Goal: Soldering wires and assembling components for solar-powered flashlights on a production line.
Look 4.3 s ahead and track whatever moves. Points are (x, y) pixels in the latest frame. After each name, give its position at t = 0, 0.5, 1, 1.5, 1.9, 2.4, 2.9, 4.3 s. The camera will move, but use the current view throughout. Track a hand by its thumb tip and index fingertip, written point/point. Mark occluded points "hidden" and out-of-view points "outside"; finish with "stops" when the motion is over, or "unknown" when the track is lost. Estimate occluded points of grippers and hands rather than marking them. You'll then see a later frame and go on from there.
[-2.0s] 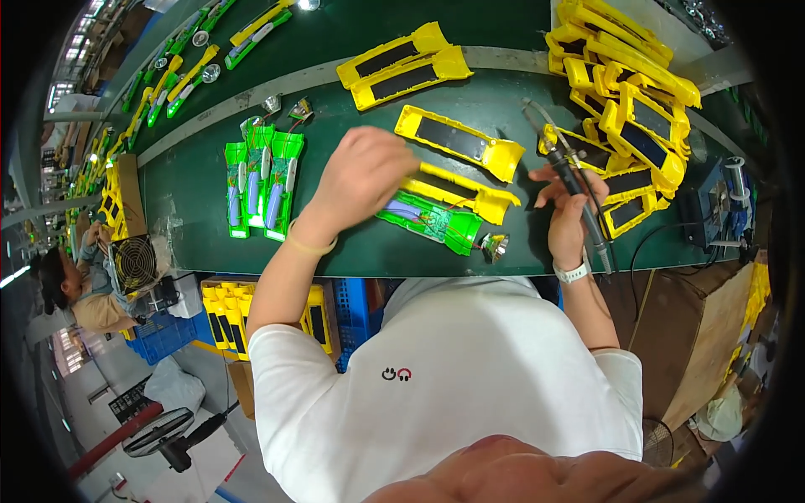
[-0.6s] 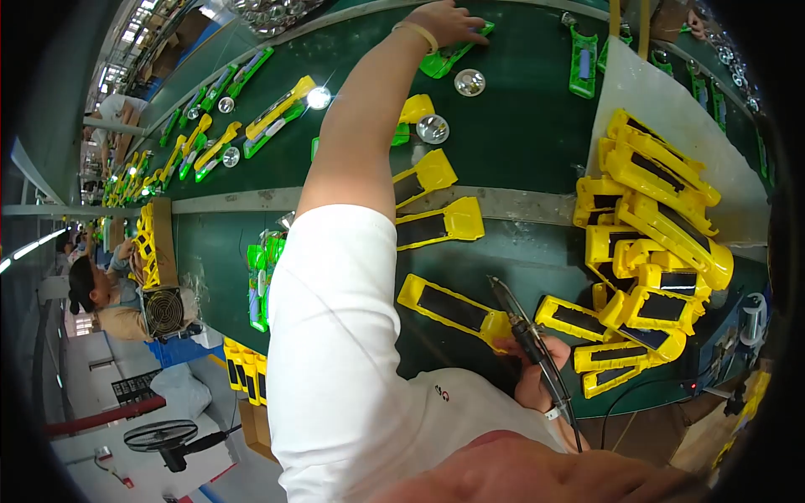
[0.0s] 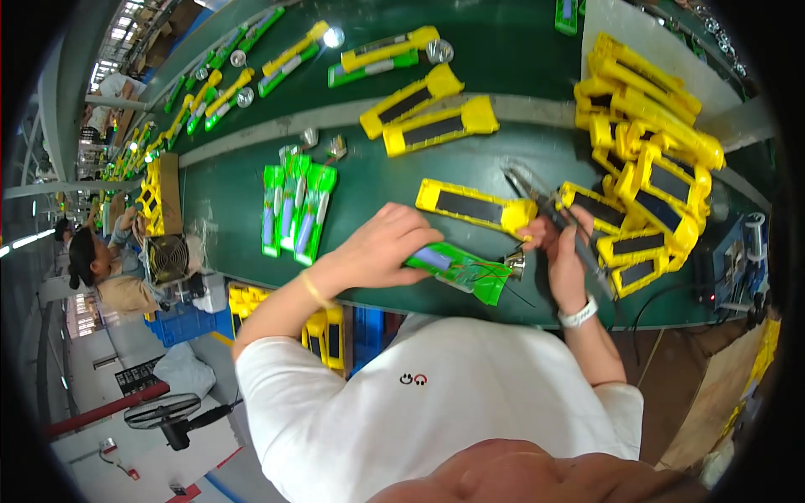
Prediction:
soldering iron: (562, 224) (606, 264) (599, 292) (560, 299) (551, 299) (549, 297) (553, 297) (549, 289)
green flashlight body with battery: (459, 269) (457, 271) (463, 248) (469, 250) (469, 249) (466, 248) stops
left hand: (421, 267)/(440, 232) (424, 266)/(427, 222) (412, 250)/(414, 236) (443, 253)/(457, 247) (443, 259)/(462, 252) (441, 259)/(462, 252) (440, 259)/(461, 251) (453, 257)/(462, 251)
right hand: (567, 229)/(562, 210) (622, 276)/(612, 250) (598, 294)/(605, 278) (546, 296)/(559, 287) (534, 294)/(550, 288) (526, 292)/(544, 287) (534, 294)/(549, 285) (529, 284)/(545, 279)

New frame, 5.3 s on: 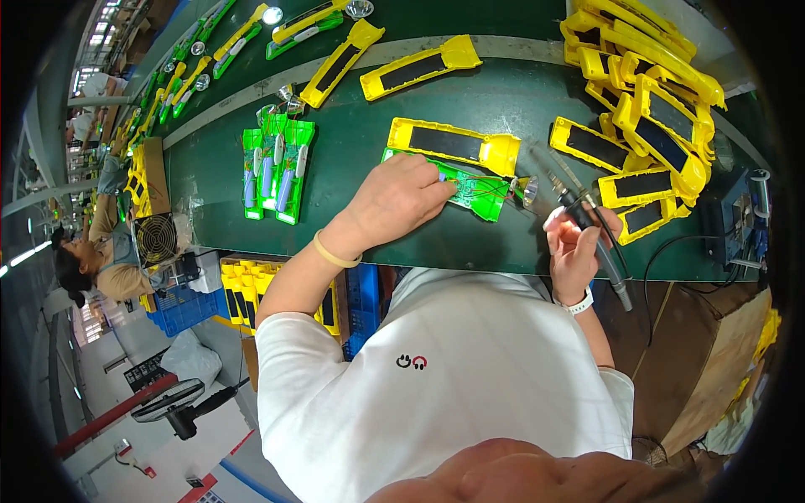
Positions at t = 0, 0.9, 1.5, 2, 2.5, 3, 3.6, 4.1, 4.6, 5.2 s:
soldering iron: (584, 223) (573, 224) (592, 188) (586, 193) (567, 181) (559, 155) (570, 179) (547, 186) (515, 181) (512, 174)
yellow solar panel shell: (453, 145) (453, 145) (453, 145) (455, 147) (457, 146) (455, 149) (472, 171) (463, 161) (453, 157) (452, 157)
left hand: (441, 202)/(447, 194) (477, 180)/(477, 170) (491, 185)/(496, 170) (463, 164)/(465, 158) (459, 163)/(460, 159) (461, 161)/(461, 157) (453, 183)/(450, 170) (418, 153)/(420, 147) stops
right hand: (590, 228)/(591, 210) (568, 238)/(576, 208) (597, 200)/(595, 176) (573, 187)/(590, 182) (540, 178)/(558, 175) (545, 150)/(554, 141) (558, 174)/(564, 165) (524, 177)/(543, 168) (492, 176)/(512, 169) (489, 169)/(508, 164)

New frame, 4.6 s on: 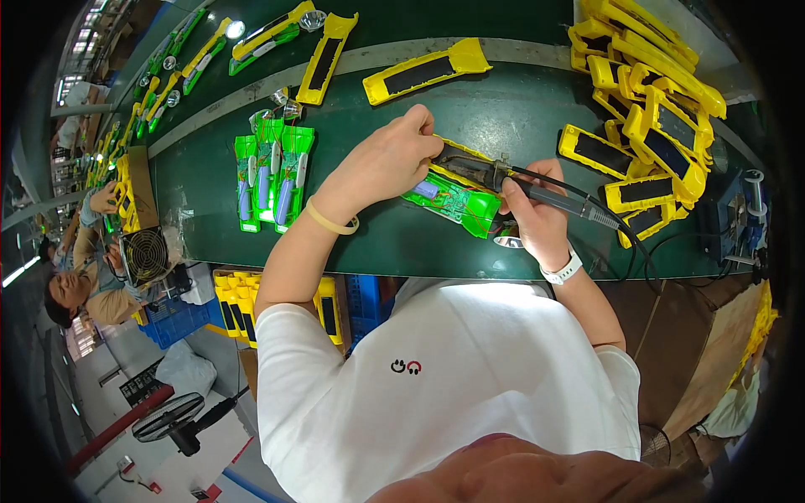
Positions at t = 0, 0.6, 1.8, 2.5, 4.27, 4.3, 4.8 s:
soldering iron: (526, 189) (523, 182) (575, 160) (578, 164) (524, 169) (525, 168) (563, 172)
yellow solar panel shell: (463, 165) (462, 164) (476, 172) (422, 49) outside outside hidden
green flashlight body with battery: (447, 200) (447, 200) (447, 200) (420, 73) (338, 19) stops
yellow solar panel shell: (425, 72) (425, 72) (495, 109) (501, 111) (425, 154) stops
green flashlight body with battery: (292, 177) (292, 177) (292, 177) (292, 177) (306, 172) (311, 178) (419, 208)
left hand: (424, 160)/(428, 156) (425, 159)/(428, 156) (428, 147)/(432, 139) (392, 95)/(370, 63) (311, 203)/(287, 185) (313, 210)/(292, 193) (403, 221)/(383, 190)
right hand: (503, 184)/(522, 177) (501, 178)/(518, 171) (573, 155)/(571, 141) (580, 162)/(578, 147) (529, 184)/(527, 159) (529, 181)/(526, 157) (567, 173)/(554, 152)

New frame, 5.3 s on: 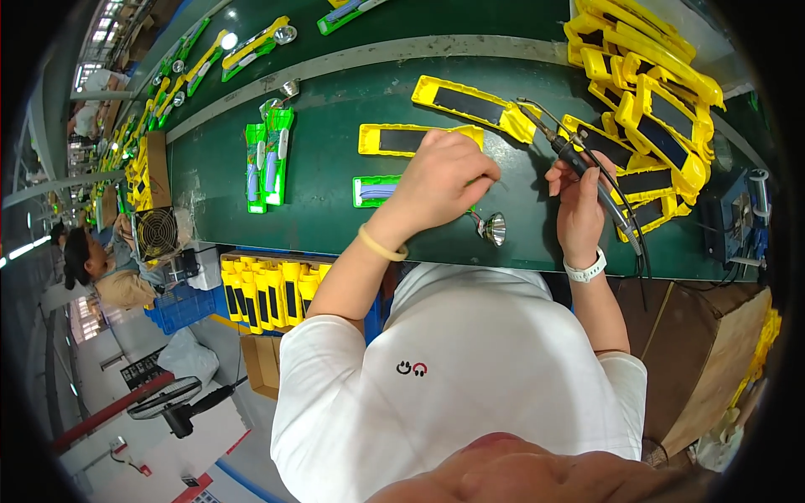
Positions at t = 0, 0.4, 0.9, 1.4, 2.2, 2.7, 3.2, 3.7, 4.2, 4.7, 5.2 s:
soldering iron: (581, 170) (584, 171) (582, 170) (582, 171) (554, 176) (530, 176) (551, 164) (538, 156) (533, 159) (486, 170) (473, 166)
yellow solar panel shell: (419, 141) (419, 141) (419, 141) (419, 141) (419, 150) (420, 151) (421, 152) (431, 160) (437, 162) (418, 154) (413, 155)
green flashlight body with battery: (409, 192) (409, 192) (409, 192) (412, 190) (394, 180) (394, 180) (394, 180) (406, 185) (409, 191) stops
left hand: (484, 179)/(490, 170) (449, 162)/(448, 155) (445, 190)/(447, 175) (480, 220)/(486, 188) (432, 161)/(437, 151) (432, 164)/(435, 158) (434, 160)/(435, 156) (447, 168)/(446, 165) (406, 183)/(399, 171) (384, 152)/(383, 150) (384, 151)/(384, 147)
right hand: (595, 171)/(583, 151) (594, 170)/(583, 152) (592, 170)/(582, 153) (597, 177)/(587, 155) (538, 174)/(555, 166) (507, 179)/(526, 173) (541, 163)/(553, 155) (521, 150)/(528, 139) (523, 156)/(532, 144) (461, 168)/(481, 158) (451, 167)/(469, 159)

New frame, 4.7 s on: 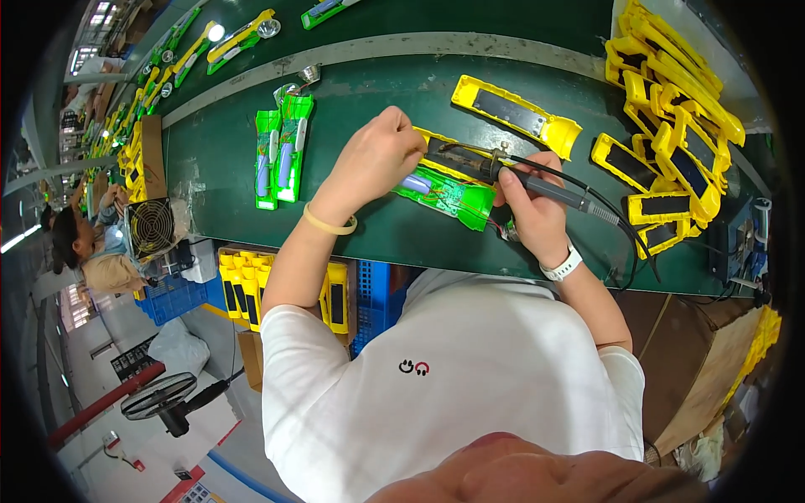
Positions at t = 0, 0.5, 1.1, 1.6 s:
soldering iron: (526, 182) (511, 177) (596, 154) (580, 165)
yellow solar panel shell: (459, 160) (452, 160) (475, 166) (475, 168)
right hand: (502, 178)/(520, 169) (490, 176)/(507, 169) (603, 157)/(602, 146) (583, 162)/(581, 151)

